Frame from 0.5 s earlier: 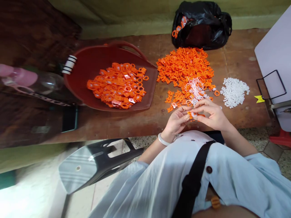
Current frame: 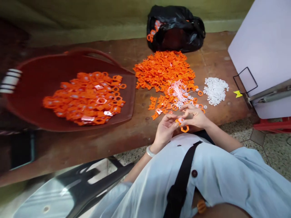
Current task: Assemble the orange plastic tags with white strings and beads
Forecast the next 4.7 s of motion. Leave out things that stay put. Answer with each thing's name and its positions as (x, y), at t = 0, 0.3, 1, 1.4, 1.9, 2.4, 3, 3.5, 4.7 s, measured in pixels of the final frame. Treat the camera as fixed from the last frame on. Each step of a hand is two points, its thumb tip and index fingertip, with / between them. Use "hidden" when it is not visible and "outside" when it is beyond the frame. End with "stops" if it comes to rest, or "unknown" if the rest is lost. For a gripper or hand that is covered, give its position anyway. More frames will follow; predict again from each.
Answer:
orange plastic tag body: (179, 121) (177, 117) (178, 116) (178, 116) (175, 117) (163, 113) (174, 117) (174, 118) (178, 118)
white spool with string and orange ring: (181, 121) (180, 117) (181, 119) (181, 119) (177, 119) (166, 113) (176, 120) (177, 124) hidden
orange plastic tag cover: hidden hidden hidden hidden hidden hidden (179, 110) (175, 116) (178, 118)
left hand: (179, 123)/(176, 117) (177, 120)/(176, 116) (176, 116)/(175, 115) (177, 115)/(175, 114) (173, 114)/(171, 113) (161, 114)/(159, 113) (172, 118)/(173, 116) (173, 118)/(172, 117) (180, 122)/(176, 116)
right hand: (179, 124)/(184, 122) (195, 107)/(193, 104) (182, 113)/(178, 114) (182, 115)/(175, 115) (180, 117)/(173, 114) unknown

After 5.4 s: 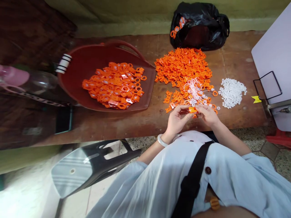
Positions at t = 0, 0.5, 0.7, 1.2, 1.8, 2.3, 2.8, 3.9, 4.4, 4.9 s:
orange plastic tag body: (192, 110) (189, 106) (181, 104) (189, 105) (116, 82) hidden hidden hidden hidden hidden
white spool with string and orange ring: (195, 115) (192, 111) (197, 105) (193, 109) hidden hidden hidden hidden hidden hidden
orange plastic tag cover: (192, 110) (189, 106) (181, 103) (189, 105) (116, 82) hidden hidden hidden hidden hidden
white spool with string and orange ring: hidden hidden hidden hidden (215, 112) (209, 108) (206, 104) (175, 103) (190, 110) (192, 110)
left hand: (194, 114)/(190, 108) (188, 109)/(184, 107) (185, 106)/(181, 105) (187, 107)/(182, 107) (132, 89)/(114, 86) (164, 101)/(153, 95) (179, 104)/(176, 99) (173, 99)/(173, 98) (189, 110)/(187, 108) (191, 111)/(189, 111)
right hand: (195, 106)/(196, 112) (192, 110)/(194, 108) (197, 106)/(199, 104) (194, 106)/(196, 104) (221, 104)/(221, 103) (208, 108)/(209, 106) (207, 104)/(207, 102) (196, 111)/(198, 113) (190, 115)/(189, 101) (191, 107)/(191, 110)

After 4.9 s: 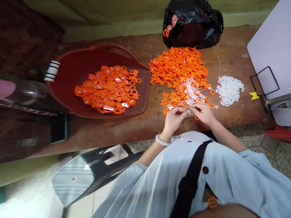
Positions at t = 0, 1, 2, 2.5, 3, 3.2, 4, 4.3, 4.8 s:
white spool with string and orange ring: (189, 111) (190, 110) (187, 109) (188, 109) (191, 113) (190, 114) (188, 113) (188, 114) (188, 119)
left hand: (189, 112)/(187, 112) (190, 112)/(188, 109) (187, 110)/(185, 109) (189, 111)/(186, 110) (191, 115)/(189, 116) (191, 116)/(189, 115) (187, 111)/(184, 111) (187, 111)/(184, 111) (190, 123)/(190, 118)
right hand: (188, 108)/(188, 111) (191, 107)/(191, 110) (189, 117)/(188, 120) (190, 112)/(190, 116) (193, 110)/(193, 115) (190, 109)/(190, 112) (184, 117)/(188, 118) (188, 117)/(188, 119) (188, 124)/(191, 123)

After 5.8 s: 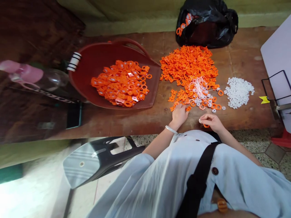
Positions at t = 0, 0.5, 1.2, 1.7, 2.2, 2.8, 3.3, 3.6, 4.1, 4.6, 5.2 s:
white spool with string and orange ring: (201, 121) (201, 109) (201, 110) (200, 114) (200, 116) (201, 118) (203, 123) (202, 117) (197, 110) (194, 113) (197, 116)
orange plastic tag body: (188, 109) (197, 110) (198, 111) (197, 113) (198, 115) (199, 117) (201, 120) (200, 115) (196, 110) (193, 112) (196, 113)
left hand: (188, 111)/(187, 109) (199, 114)/(198, 108) (198, 114)/(196, 108) (197, 116)/(198, 111) (198, 118)/(199, 112) (200, 120)/(199, 115) (202, 123)/(202, 119) (201, 118)/(201, 113) (195, 112)/(193, 108) (191, 114)/(190, 111) (195, 112)/(193, 113)
right hand: (200, 122)/(202, 122) (200, 111)/(202, 113) (202, 113)/(204, 109) (201, 117)/(197, 112) (201, 118)/(197, 118) (200, 121)/(202, 120) (200, 125)/(207, 123) (199, 120)/(205, 118) (213, 110)/(210, 108) (229, 99)/(227, 100) (199, 109)/(197, 109)

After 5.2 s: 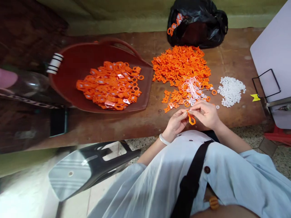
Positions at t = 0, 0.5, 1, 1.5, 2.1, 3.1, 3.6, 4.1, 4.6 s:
white spool with string and orange ring: (191, 116) (191, 115) (188, 116) (176, 117) (179, 114) (186, 117) (186, 118) (188, 113) (190, 109)
orange plastic tag body: (189, 113) (190, 113) (186, 114) (174, 116) (178, 114) (184, 113) (185, 112) (187, 115) (187, 107)
orange plastic tag cover: hidden hidden hidden (177, 95) (185, 101) (186, 112) (186, 112) (187, 115) (187, 107)
left hand: (189, 112)/(187, 113) (189, 111)/(185, 114) (185, 112)/(182, 113) (172, 118)/(173, 115) (174, 115)/(178, 112) (184, 113)/(184, 113) (186, 111)/(187, 110) (188, 119)/(187, 113) (187, 110)/(186, 104)
right hand: (192, 109)/(191, 109) (193, 112)/(187, 111) (190, 114)/(183, 111) (179, 99)/(176, 100) (184, 106)/(182, 100) (189, 116)/(185, 114) (187, 116)/(186, 111) (188, 120)/(188, 115) (189, 107)/(191, 107)

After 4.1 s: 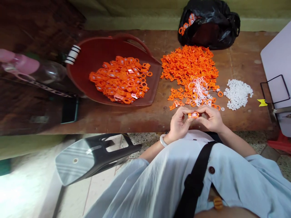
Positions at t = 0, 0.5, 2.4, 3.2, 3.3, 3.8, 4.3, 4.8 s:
orange plastic tag body: (193, 114) (193, 106) hidden hidden hidden hidden hidden hidden
orange plastic tag cover: (193, 114) (193, 106) hidden hidden hidden hidden hidden hidden
white spool with string and orange ring: hidden hidden (213, 111) (200, 114) (198, 113) (187, 105) (191, 108) (194, 110)
left hand: (194, 118)/(193, 113) (193, 109)/(191, 104) (164, 101)/(156, 95) (202, 116)/(201, 113) (200, 114)/(197, 112) (188, 104)/(184, 102) (192, 110)/(191, 105) (195, 111)/(193, 109)
right hand: (194, 119)/(194, 114) (195, 106)/(196, 107) (215, 111)/(216, 110) (201, 109)/(199, 115) (199, 111)/(198, 116) (199, 115)/(200, 108) (195, 113)/(196, 116) (197, 118)/(197, 120)

